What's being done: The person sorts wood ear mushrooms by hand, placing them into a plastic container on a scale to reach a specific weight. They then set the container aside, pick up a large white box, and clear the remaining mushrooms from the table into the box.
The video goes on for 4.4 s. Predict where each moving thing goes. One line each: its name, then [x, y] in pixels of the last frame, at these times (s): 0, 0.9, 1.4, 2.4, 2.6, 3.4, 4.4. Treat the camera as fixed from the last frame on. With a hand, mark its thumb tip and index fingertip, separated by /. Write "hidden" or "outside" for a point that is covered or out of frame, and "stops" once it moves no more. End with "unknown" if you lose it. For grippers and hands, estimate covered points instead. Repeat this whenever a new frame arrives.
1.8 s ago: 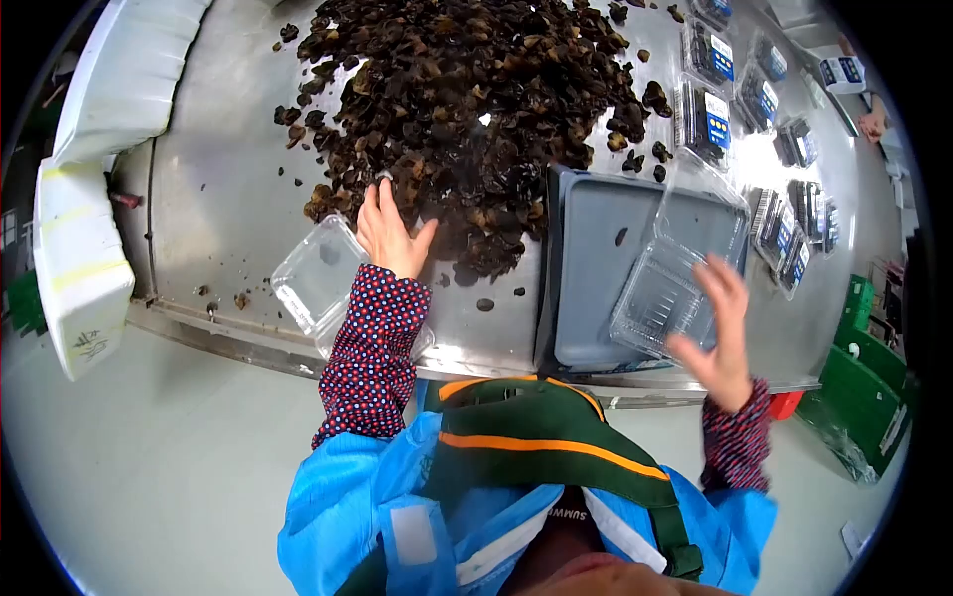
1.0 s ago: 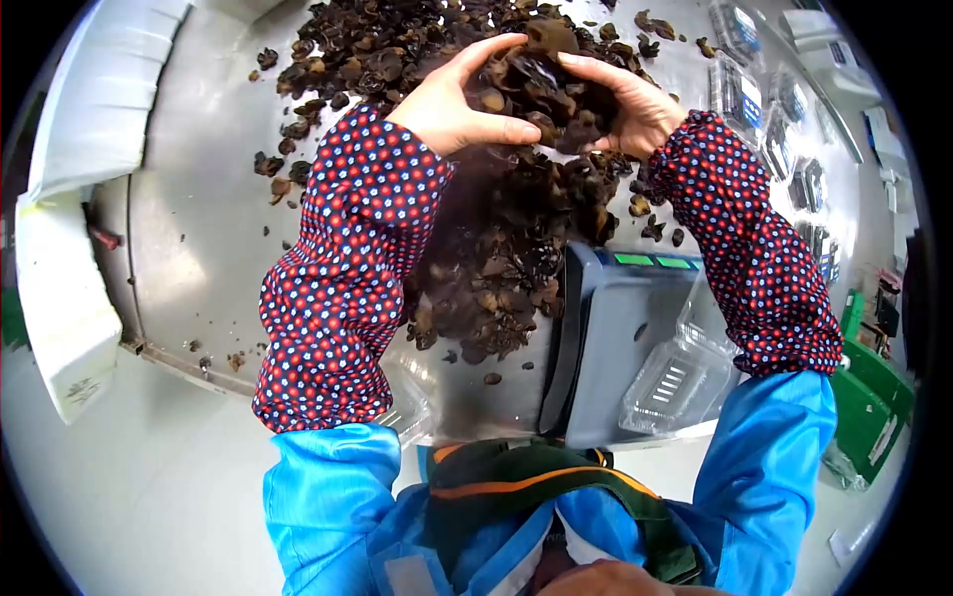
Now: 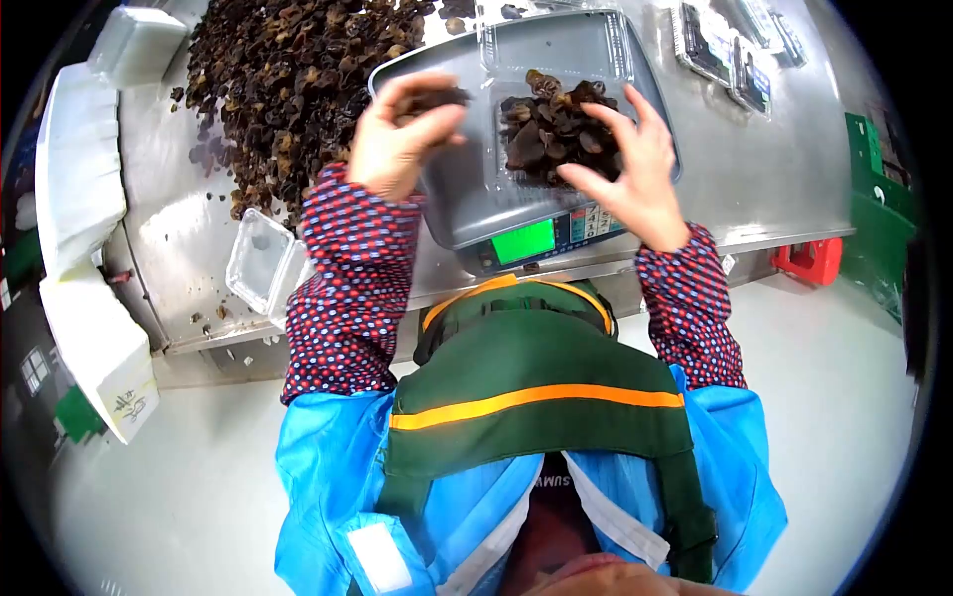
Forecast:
clear plastic clamshell container: [557, 131] [578, 142] [554, 153] [575, 131] [575, 132] [577, 125] outside
clear plastic clamshell container: [274, 271] [274, 271] [274, 271] [274, 271] [274, 271] [284, 270] [503, 133]
handful of wood ear mushrooms: [557, 131] [578, 139] [554, 150] [575, 126] [575, 127] [578, 122] outside
left hand: [458, 114]/[448, 83] [552, 124]/[550, 89] [491, 212]/[480, 186] [515, 168]/[506, 165] [507, 170]/[487, 153] [320, 298]/[319, 289] [564, 206]/[580, 168]
right hand: [572, 168]/[595, 109] [626, 65]/[616, 61] [626, 188]/[627, 170] [644, 171]/[651, 145] [651, 176]/[665, 147] [628, 97]/[618, 99] [663, 5]/[650, 10]

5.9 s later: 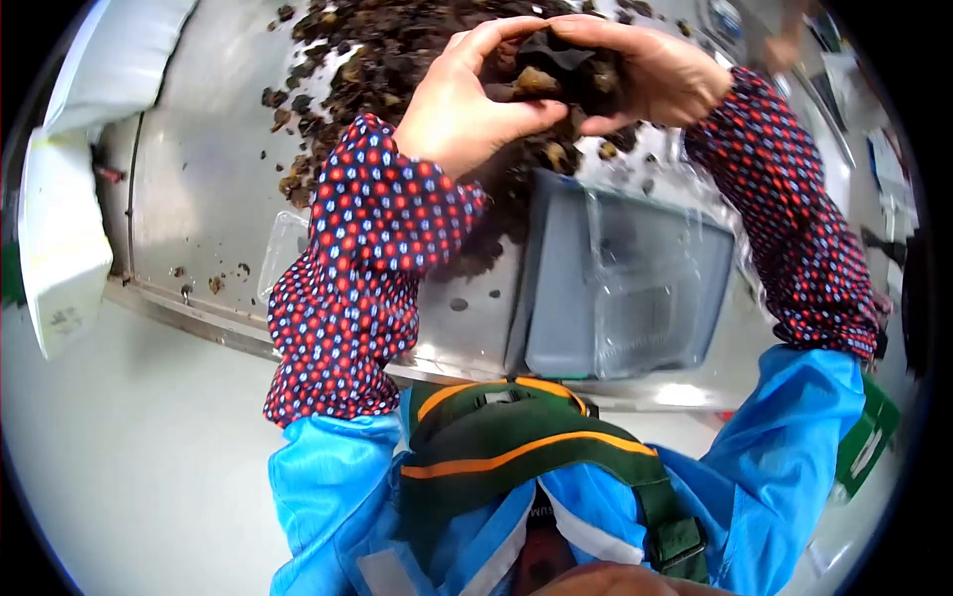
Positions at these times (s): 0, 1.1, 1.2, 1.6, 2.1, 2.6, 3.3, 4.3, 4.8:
clear plastic clamshell container: [648, 291] [648, 291] [648, 291] [648, 291] [648, 291] [648, 291] [648, 291] [646, 317] [655, 317]
handful of wood ear mushrooms: [558, 74] [659, 319] [659, 319] [659, 319] [659, 319] [659, 319] [659, 319] [652, 323] [656, 315]
left hand: [559, 116]/[544, 33] [417, 335]/[408, 320] [432, 317]/[423, 300] [461, 296]/[467, 264] [472, 280]/[463, 263] [682, 363]/[702, 342] [484, 317]/[489, 300] [597, 363]/[577, 335] [601, 359]/[580, 307]
right hand: [566, 22]/[535, 40] [807, 346]/[807, 328] [803, 334]/[801, 312] [771, 290]/[760, 266] [708, 305]/[711, 276] [744, 296]/[747, 276] [783, 294]/[779, 276] [694, 341]/[698, 310] [699, 378]/[714, 348]

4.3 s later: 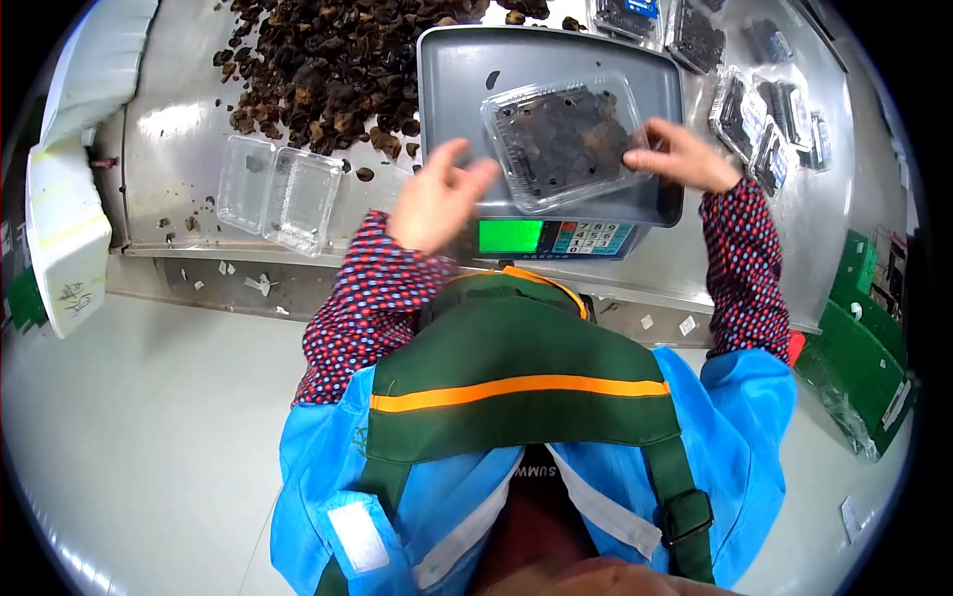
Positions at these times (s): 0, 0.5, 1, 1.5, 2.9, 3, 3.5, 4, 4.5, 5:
clear plastic clamshell container: [566, 142] [569, 133] [569, 133] [570, 142] [752, 66] stops
clear plastic clamshell container: [278, 194] [278, 194] [277, 191] [278, 198] [563, 136] stops
handful of wood ear mushrooms: [566, 139] [570, 130] [570, 130] [570, 142] [752, 66] stops
handful of wood ear mushrooms: hidden hidden hidden hidden hidden hidden [400, 47] outside [577, 134] [569, 141]
left hand: [482, 169]/[465, 153] [483, 161]/[445, 112] [310, 236]/[307, 228] [311, 238]/[289, 238] [496, 163]/[492, 113] [385, 119]/[357, 84] [386, 84]/[333, 45] outside [537, 154]/[581, 103] [382, 85]/[351, 56]
right hand: [634, 158]/[634, 130] [651, 198]/[665, 166] [732, 160]/[721, 139] [629, 124]/[631, 107] outside outside [355, 22]/[408, 15] outside [611, 117]/[608, 107] [717, 160]/[707, 147]

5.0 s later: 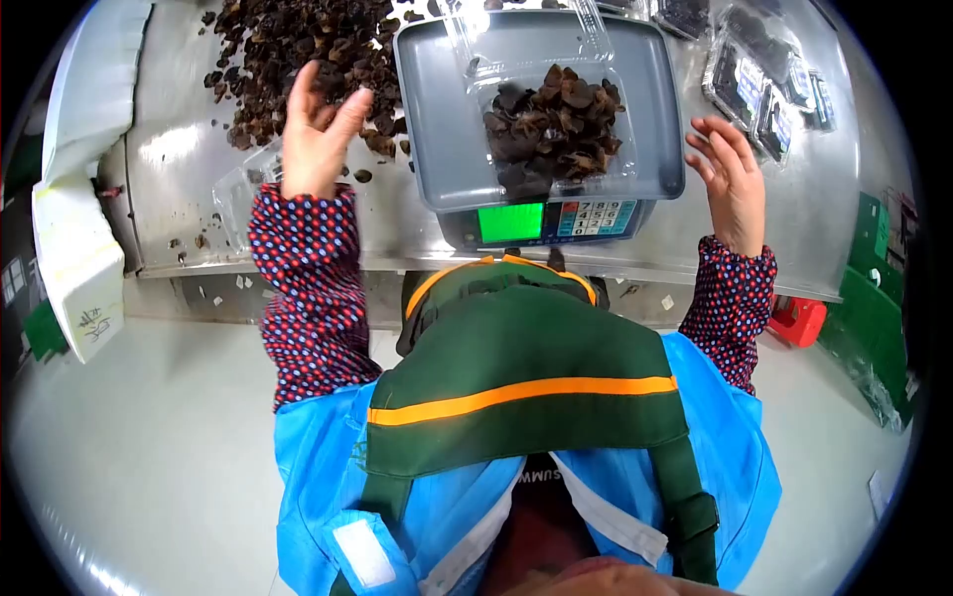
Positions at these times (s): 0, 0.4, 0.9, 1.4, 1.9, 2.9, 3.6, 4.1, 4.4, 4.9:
clear plastic clamshell container: [748, 30] [748, 30] [748, 30] [748, 30] [748, 30] [747, 27] [767, 54] [803, 48] stops
clear plastic clamshell container: [554, 127] [554, 127] [554, 127] [554, 127] [554, 131] outside [755, 3] [780, 12] stops
handful of wood ear mushrooms: [748, 30] [748, 30] [748, 30] [748, 30] [748, 30] [747, 27] [767, 54] [803, 48] stops
handful of wood ear mushrooms: [554, 128] [554, 128] [554, 128] [554, 128] [558, 129] outside [757, 4] [780, 12] stops
left hand: [354, 97]/[322, 72] [511, 203]/[510, 179] [432, 176]/[462, 171] [225, 204]/[260, 180] [486, 178]/[469, 156] outside outside [717, 29]/outside [757, 46]/[775, 43] [717, 50]/[721, 56]
right hand: [718, 135]/[706, 121] [561, 268]/[577, 261] [499, 248]/[494, 227] [692, 25]/[680, 32] [625, 142]/[640, 114] [772, 34]/[778, 30] [788, 76]/[794, 77] [742, 70]/[756, 53] [742, 53]/[752, 33] [779, 157]/[799, 164]

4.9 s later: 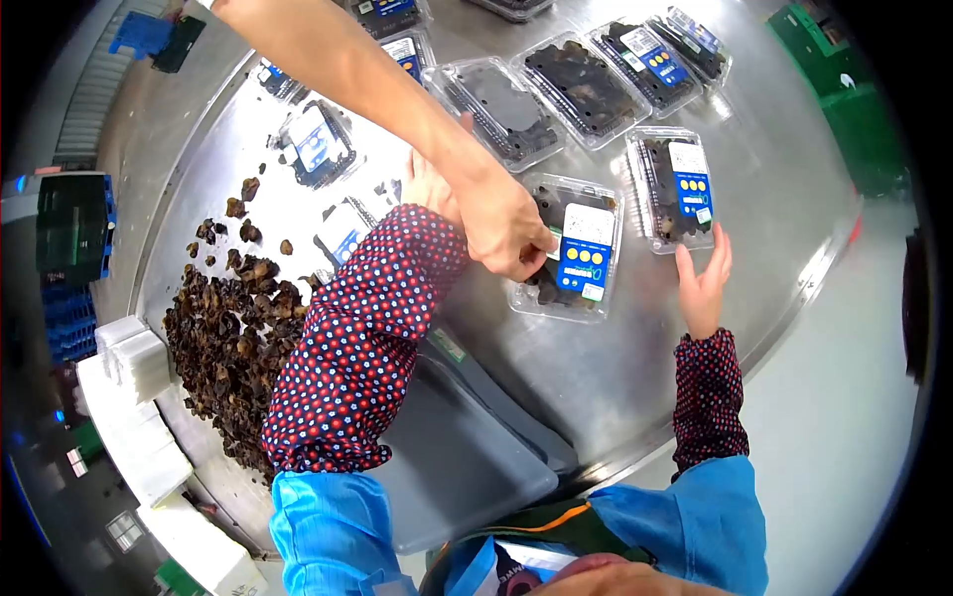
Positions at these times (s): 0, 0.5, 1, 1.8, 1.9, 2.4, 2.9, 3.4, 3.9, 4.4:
clear plastic clamshell container: [316, 552] [316, 552] [316, 552] [316, 552] [316, 555] [257, 557] [272, 546] [282, 491] [248, 542] [237, 566]
white foam box with yellow tape: [201, 548] [201, 548] [201, 548] [201, 548] [201, 548] [201, 548] [201, 548] [201, 548] [213, 555] [218, 572]
left hand: [507, 232]/[518, 231] [534, 240]/[544, 246] [335, 517]/[354, 528] [353, 556]/[330, 558] [329, 559]/[310, 557] [302, 575]/[295, 576] [253, 585]/[242, 589] [179, 547]/[168, 551] [209, 586]/[207, 589] outside
right hand: [683, 249]/[713, 224] [699, 236]/[716, 211] [628, 392]/[627, 381] [380, 559]/[370, 536] [361, 544]/[359, 520] [308, 552]/[308, 541] [285, 526]/[283, 514] [321, 490]/[324, 478] [252, 530]/[251, 521] [252, 553]/[251, 549]

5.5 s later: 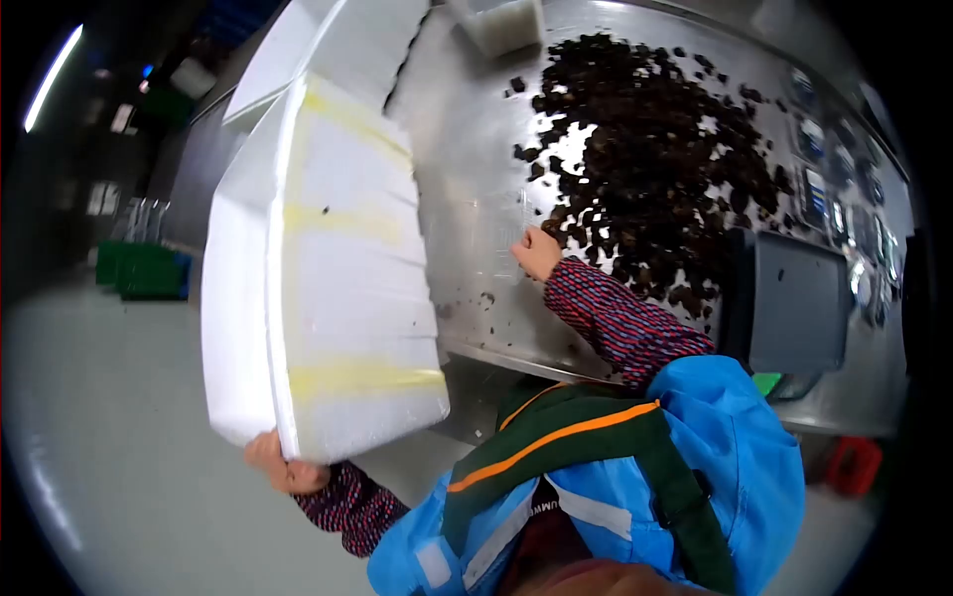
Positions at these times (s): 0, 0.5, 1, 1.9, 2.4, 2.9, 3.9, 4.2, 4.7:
clear plastic clamshell container: [514, 201] [860, 369] [838, 382] hidden hidden hidden hidden hidden hidden
white foam box with yellow tape: [320, 276] [342, 248] [343, 278] stops
handful of wood ear mushrooms: hidden hidden hidden [641, 177] [614, 127] hidden hidden hidden hidden
handful of wood ear mushrooms: hidden hidden hidden hidden hidden hidden [634, 136] [638, 145] [356, 141]
left hand: [299, 458]/[286, 431] [330, 423]/[328, 394] [607, 301]/[608, 277] [643, 202]/[613, 152] [623, 170]/[580, 90] [303, 271]/[233, 256] [605, 160]/[586, 119] [646, 164]/[624, 119] [405, 142]/[368, 111]
right hand: [514, 246]/[526, 246] [857, 409]/[851, 417] [837, 406]/[831, 408] [637, 141]/[637, 168] [629, 69]/[593, 82] [408, 98]/[407, 80] [651, 94]/[666, 106] [633, 114]/[628, 128] [417, 76]/[408, 93]

